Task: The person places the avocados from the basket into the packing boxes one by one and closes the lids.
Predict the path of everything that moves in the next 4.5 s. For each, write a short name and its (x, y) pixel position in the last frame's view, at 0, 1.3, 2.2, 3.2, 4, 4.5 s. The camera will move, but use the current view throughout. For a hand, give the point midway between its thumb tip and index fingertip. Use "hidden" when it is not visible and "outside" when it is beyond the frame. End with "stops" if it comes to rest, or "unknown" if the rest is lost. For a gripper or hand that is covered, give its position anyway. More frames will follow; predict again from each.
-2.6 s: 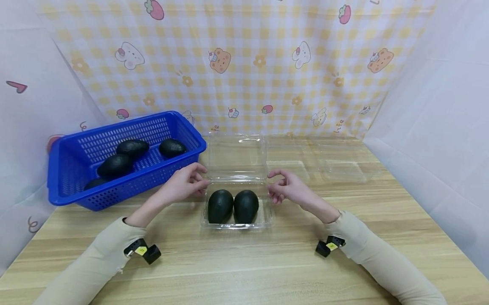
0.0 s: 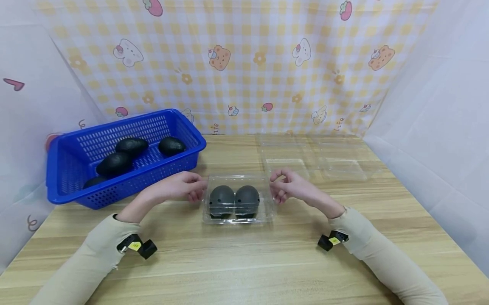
clear plastic box with two avocados: (238, 199) (235, 189) (233, 184) (233, 179) stops
right hand: (269, 184) (264, 186) (262, 189) (259, 193) stops

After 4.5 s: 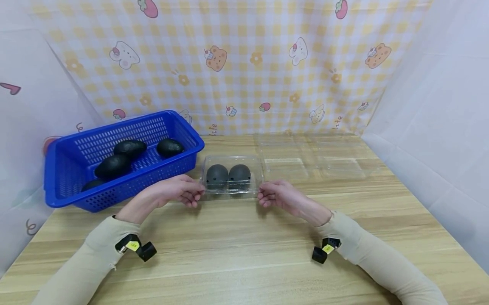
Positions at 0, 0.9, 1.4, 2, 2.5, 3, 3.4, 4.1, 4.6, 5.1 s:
clear plastic box with two avocados: (231, 177) (229, 170) (228, 163) (227, 155) (227, 150) (227, 146) (226, 143) (224, 139) stops
left hand: (199, 195) (202, 190) (205, 181) (208, 171) (210, 164) (211, 157) (211, 154) (212, 150) (212, 152) (216, 154)
right hand: (256, 192) (247, 185) (242, 176) (237, 167) (235, 160) (233, 154) (233, 152) (229, 148) (224, 152) (223, 149)

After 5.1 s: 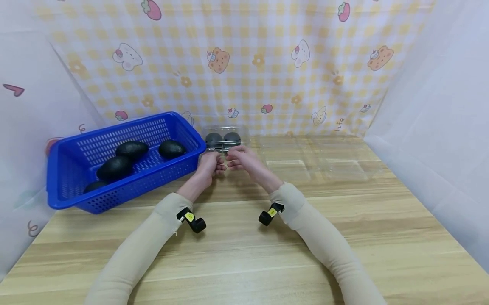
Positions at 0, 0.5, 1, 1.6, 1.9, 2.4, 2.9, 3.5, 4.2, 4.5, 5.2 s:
clear plastic clamshell box: (284, 159) (284, 159) (284, 159) (284, 159) (284, 159) (284, 159) (285, 160) (282, 162) (279, 164) (279, 166) (277, 174)
left hand: (218, 156) (225, 153) (232, 155) (238, 156) (243, 157) (247, 159) (254, 165) (255, 170) (253, 177) (252, 179) (249, 184)
right hand: (225, 151) (235, 148) (253, 141) (280, 134) (291, 133) (303, 140) (307, 150) (305, 155) (301, 158) (301, 160) (300, 167)

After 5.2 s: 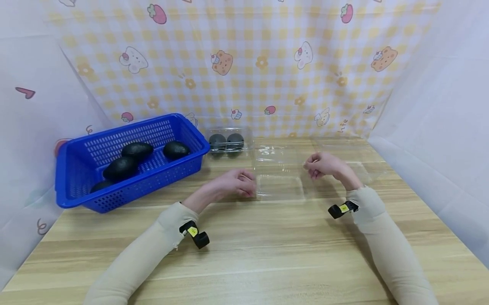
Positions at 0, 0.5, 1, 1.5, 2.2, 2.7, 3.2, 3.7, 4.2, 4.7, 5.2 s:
clear plastic clamshell box: (279, 174) (276, 180) (274, 184) (272, 189) (264, 193) (256, 193) (249, 192) stops
left hand: (252, 184) (249, 180) (246, 179) (241, 184) (232, 190) (224, 191) (217, 189) (211, 185) (195, 168) (178, 154) (159, 149)
right hand: (303, 168) (302, 175) (301, 182) (299, 186) (291, 188) (283, 186) (278, 185) stops

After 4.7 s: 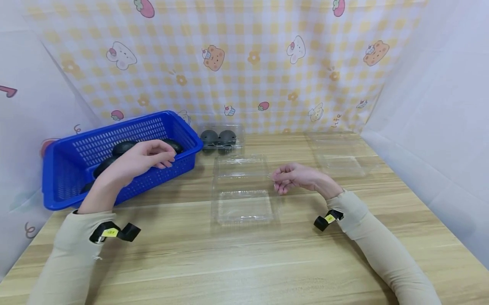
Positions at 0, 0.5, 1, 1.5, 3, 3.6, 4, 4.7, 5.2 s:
dark green avocado: (87, 187) (87, 187) (87, 187) (87, 187) (96, 184) hidden hidden (119, 167) (128, 159)
left hand: (169, 153) (150, 148) (135, 150) (119, 153) (102, 173) unknown

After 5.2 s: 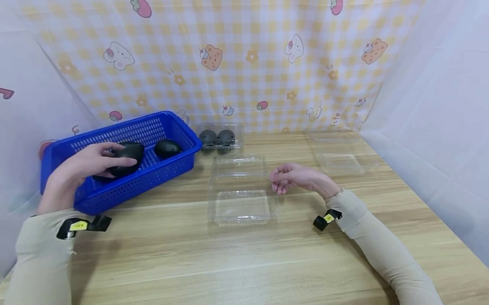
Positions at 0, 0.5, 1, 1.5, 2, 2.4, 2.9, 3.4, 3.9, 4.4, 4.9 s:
dark green avocado: (126, 160) (132, 157) (139, 155) (152, 156) (164, 160) (171, 163) (188, 169) (202, 177) (215, 186) (224, 191) (234, 198)
left hand: (122, 154) (129, 151) (137, 149) (150, 152) (162, 155) (171, 159) (189, 164) (203, 173) (216, 182) (225, 188) (237, 196)

